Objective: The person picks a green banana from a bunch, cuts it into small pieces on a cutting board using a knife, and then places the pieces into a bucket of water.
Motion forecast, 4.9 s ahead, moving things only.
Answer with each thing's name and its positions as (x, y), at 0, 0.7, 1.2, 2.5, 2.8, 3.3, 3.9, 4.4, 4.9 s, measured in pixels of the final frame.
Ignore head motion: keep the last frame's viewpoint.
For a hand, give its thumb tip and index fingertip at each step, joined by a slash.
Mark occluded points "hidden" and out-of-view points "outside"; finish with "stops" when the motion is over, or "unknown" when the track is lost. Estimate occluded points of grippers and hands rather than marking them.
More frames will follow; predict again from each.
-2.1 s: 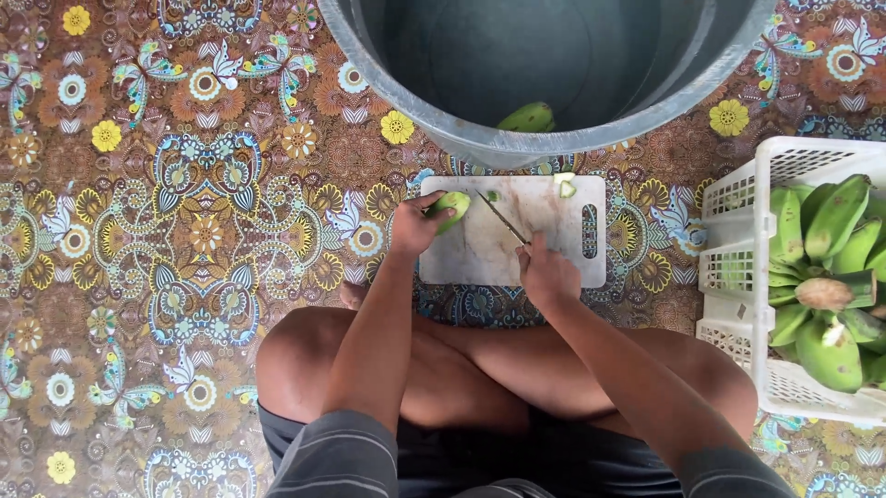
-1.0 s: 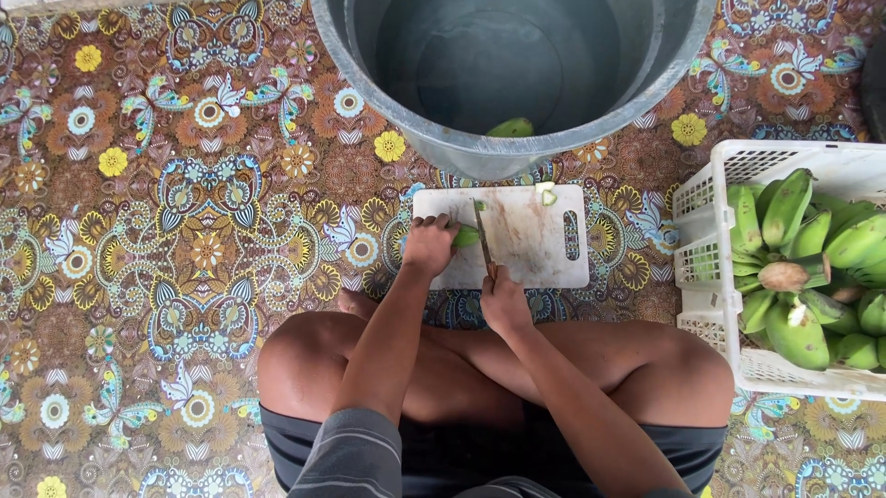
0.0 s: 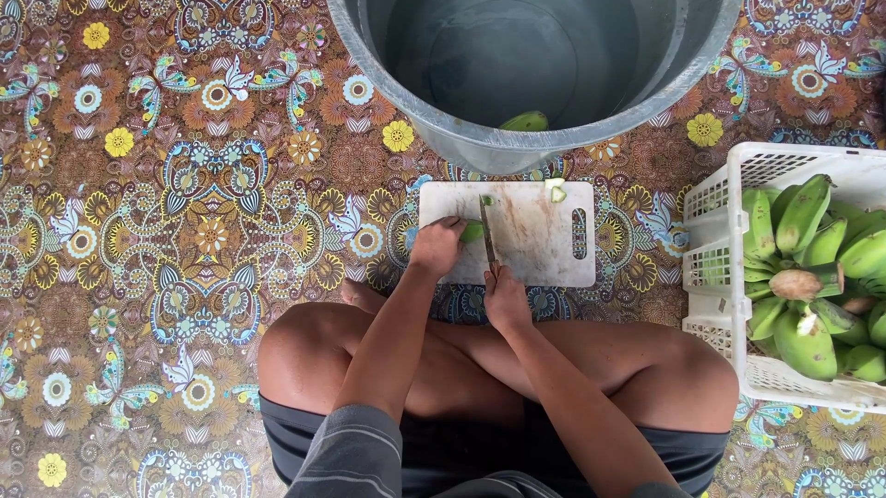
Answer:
kitchen knife with wooden handle: (489, 243) (485, 244) (484, 243) (498, 247) (540, 239) (717, 133) outside outside outside
green banana: (464, 231) (463, 231) (463, 232) (462, 227) (465, 228) (540, 172) (501, 85) (502, 126) (502, 126)
small green banana tip: hidden hidden hidden (489, 219) (510, 206) (511, 212) stops
left hand: (460, 244)/(464, 224) (460, 244)/(463, 224) (459, 244)/(462, 225) (461, 241)/(462, 220) (461, 243)/(459, 221) (535, 199)/(549, 110) (501, 91)/(491, 58) (501, 42)/(503, 45) (745, 162)/(762, 154)
right hand: (491, 270)/(494, 281) (488, 273)/(492, 282) (488, 272)/(490, 282) (511, 273)/(520, 270) (557, 266)/(568, 271) (670, 196)/(679, 186) (573, 39)/(593, 49) (630, 33)/(645, 45) outside/(876, 279)

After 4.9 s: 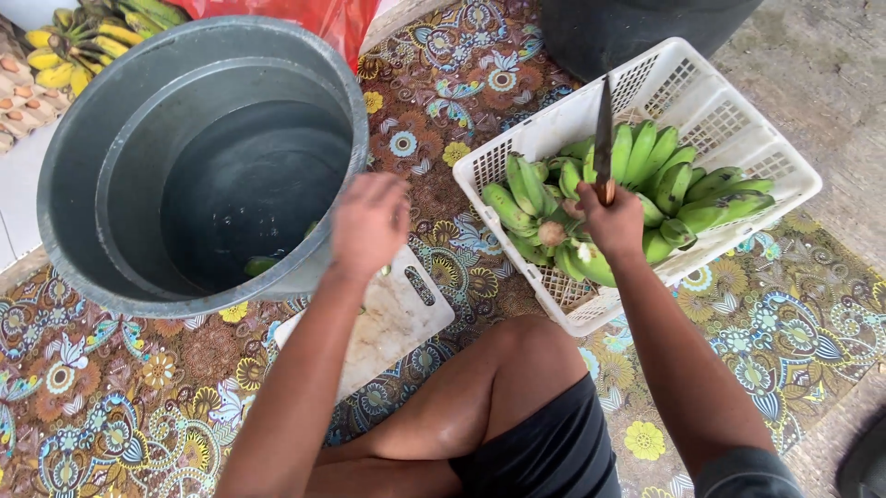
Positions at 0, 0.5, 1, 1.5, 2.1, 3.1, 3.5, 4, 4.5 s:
kitchen knife with wooden handle: (604, 145) (613, 179) (602, 182) (617, 190) (601, 197) (550, 133) (554, 128) (541, 145) (516, 142)
bunch of green bananas: (548, 228) (548, 228) (545, 234) (547, 227) (545, 224) (541, 207) (545, 204) (540, 207) (535, 210)
left hand: (404, 199)/(408, 188) (577, 263)/(571, 252) (602, 261)/(564, 256) (590, 247)/(574, 258) (584, 250)/(578, 265) (575, 256)/(545, 237) (538, 253)/(526, 207) (541, 247)/(540, 242) (531, 247)/(529, 237)
right hand: (577, 189)/(577, 198) (593, 222)/(610, 248) (597, 224)/(601, 237) (600, 234)/(604, 250) (584, 243)/(600, 256) (549, 166)/(565, 184) (555, 167)/(567, 182) (540, 174)/(551, 183) (530, 178)/(542, 185)

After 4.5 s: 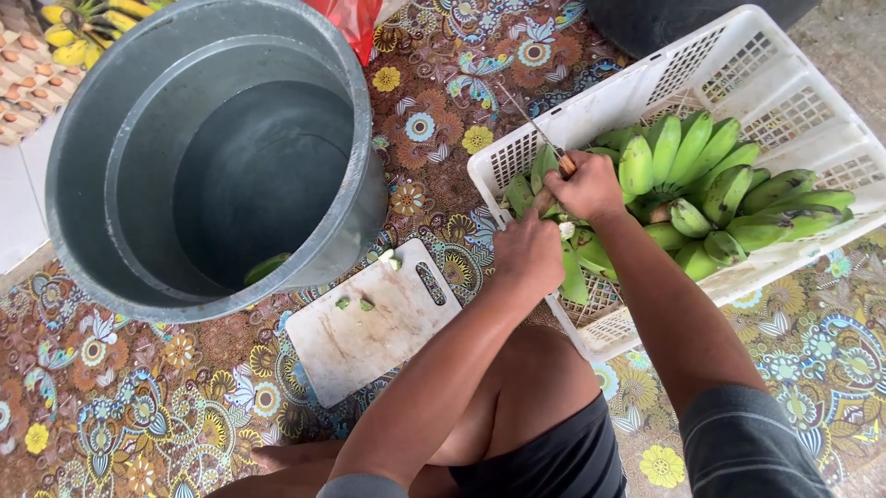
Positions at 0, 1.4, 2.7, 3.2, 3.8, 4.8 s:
kitchen knife with wooden handle: (540, 133) (526, 147) (404, 286) (350, 326) stops
green banana: (537, 238) (374, 312) (332, 343) stops
bunch of green bananas: (556, 216) (544, 232) stops
left hand: (547, 260)/(547, 247) (387, 308)/(368, 296) (338, 354)/(336, 337) (336, 357)/(321, 338) stops
right hand: (554, 175)/(567, 183) (541, 183)/(567, 161) (415, 317)/(438, 307) (369, 349)/(383, 352) (369, 358)/(382, 360) (367, 358)/(380, 356)

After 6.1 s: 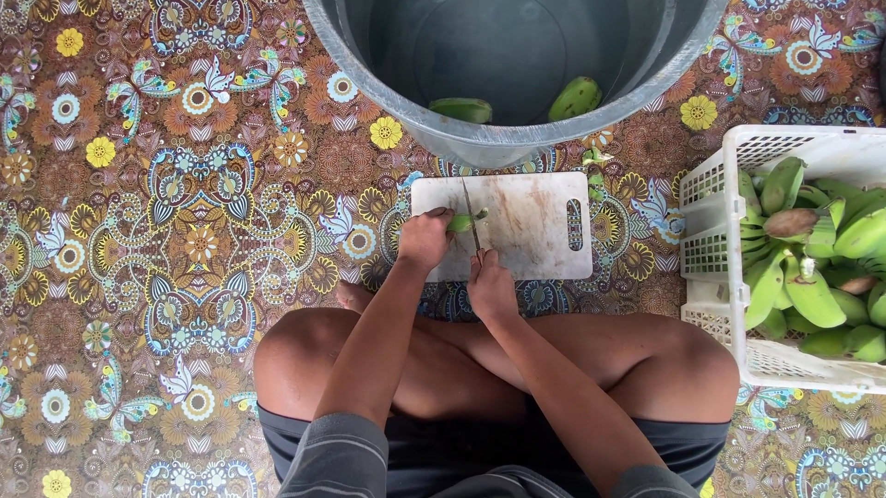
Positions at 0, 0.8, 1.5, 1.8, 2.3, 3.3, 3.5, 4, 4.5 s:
kitchen knife with wooden handle: (472, 221) (472, 222) (471, 221) (473, 231) (467, 223) (519, 217) (504, 212) (498, 222) (490, 223)
banana stem piece: hidden hidden hidden hidden (482, 221) (528, 208) stops
left hand: (450, 237)/(451, 217) (452, 237)/(454, 219) (449, 237)/(450, 217) (449, 236)/(451, 216) (448, 237)/(450, 215) (437, 221)/(417, 231) (444, 229)/(407, 232) (457, 242)/(452, 213) (460, 241)/(464, 220)
right hand: (478, 260)/(488, 255) (477, 258)/(486, 253) (475, 251)/(480, 255) (478, 265)/(484, 271) (473, 257)/(482, 258) (525, 249)/(535, 255) (509, 247)/(522, 254) (505, 249)/(511, 257) (493, 257)/(498, 262)

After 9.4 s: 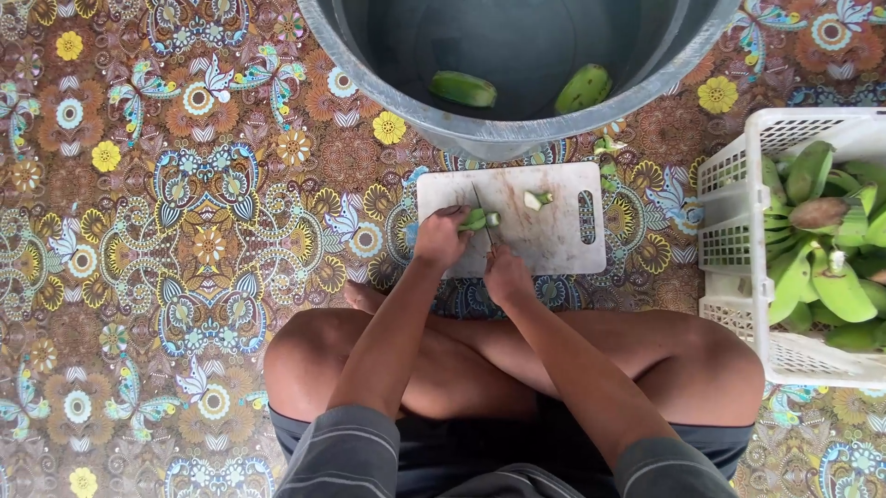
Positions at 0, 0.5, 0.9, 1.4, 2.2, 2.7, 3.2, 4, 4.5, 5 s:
kitchen knife with wooden handle: (485, 220) (547, 207) (625, 216) outside outside outside outside outside outside outside
green banana: (467, 220) (462, 211) (485, 206) (495, 29) (520, 50) stops
green banana: hidden hidden hidden hidden hidden hidden (840, 294) (861, 307) (882, 306) outside
bunch of green bananas: (822, 238) (822, 238) (822, 238) (822, 238) (822, 238) (822, 238) (811, 242) (797, 228) (803, 225) (790, 235)
banana stem piece: (537, 199) (555, 193) (580, 195) stops
small green banana tip: (493, 219) (546, 194) (603, 216) stops
left hand: (466, 238)/(465, 214) (466, 229)/(455, 204) (497, 226)/(484, 182) (503, 38)/outside (460, 15)/outside outside (863, 291)/(868, 234) (833, 268)/outside (853, 284)/outside (799, 271)/(798, 205)
right hand: (493, 251)/(499, 256) (555, 236)/(569, 241) (616, 251)/(636, 263) (615, 5)/(640, 2) outside (820, 102)/(832, 103) (857, 285)/(866, 300) (843, 270)/(861, 275) (863, 288)/outside outside

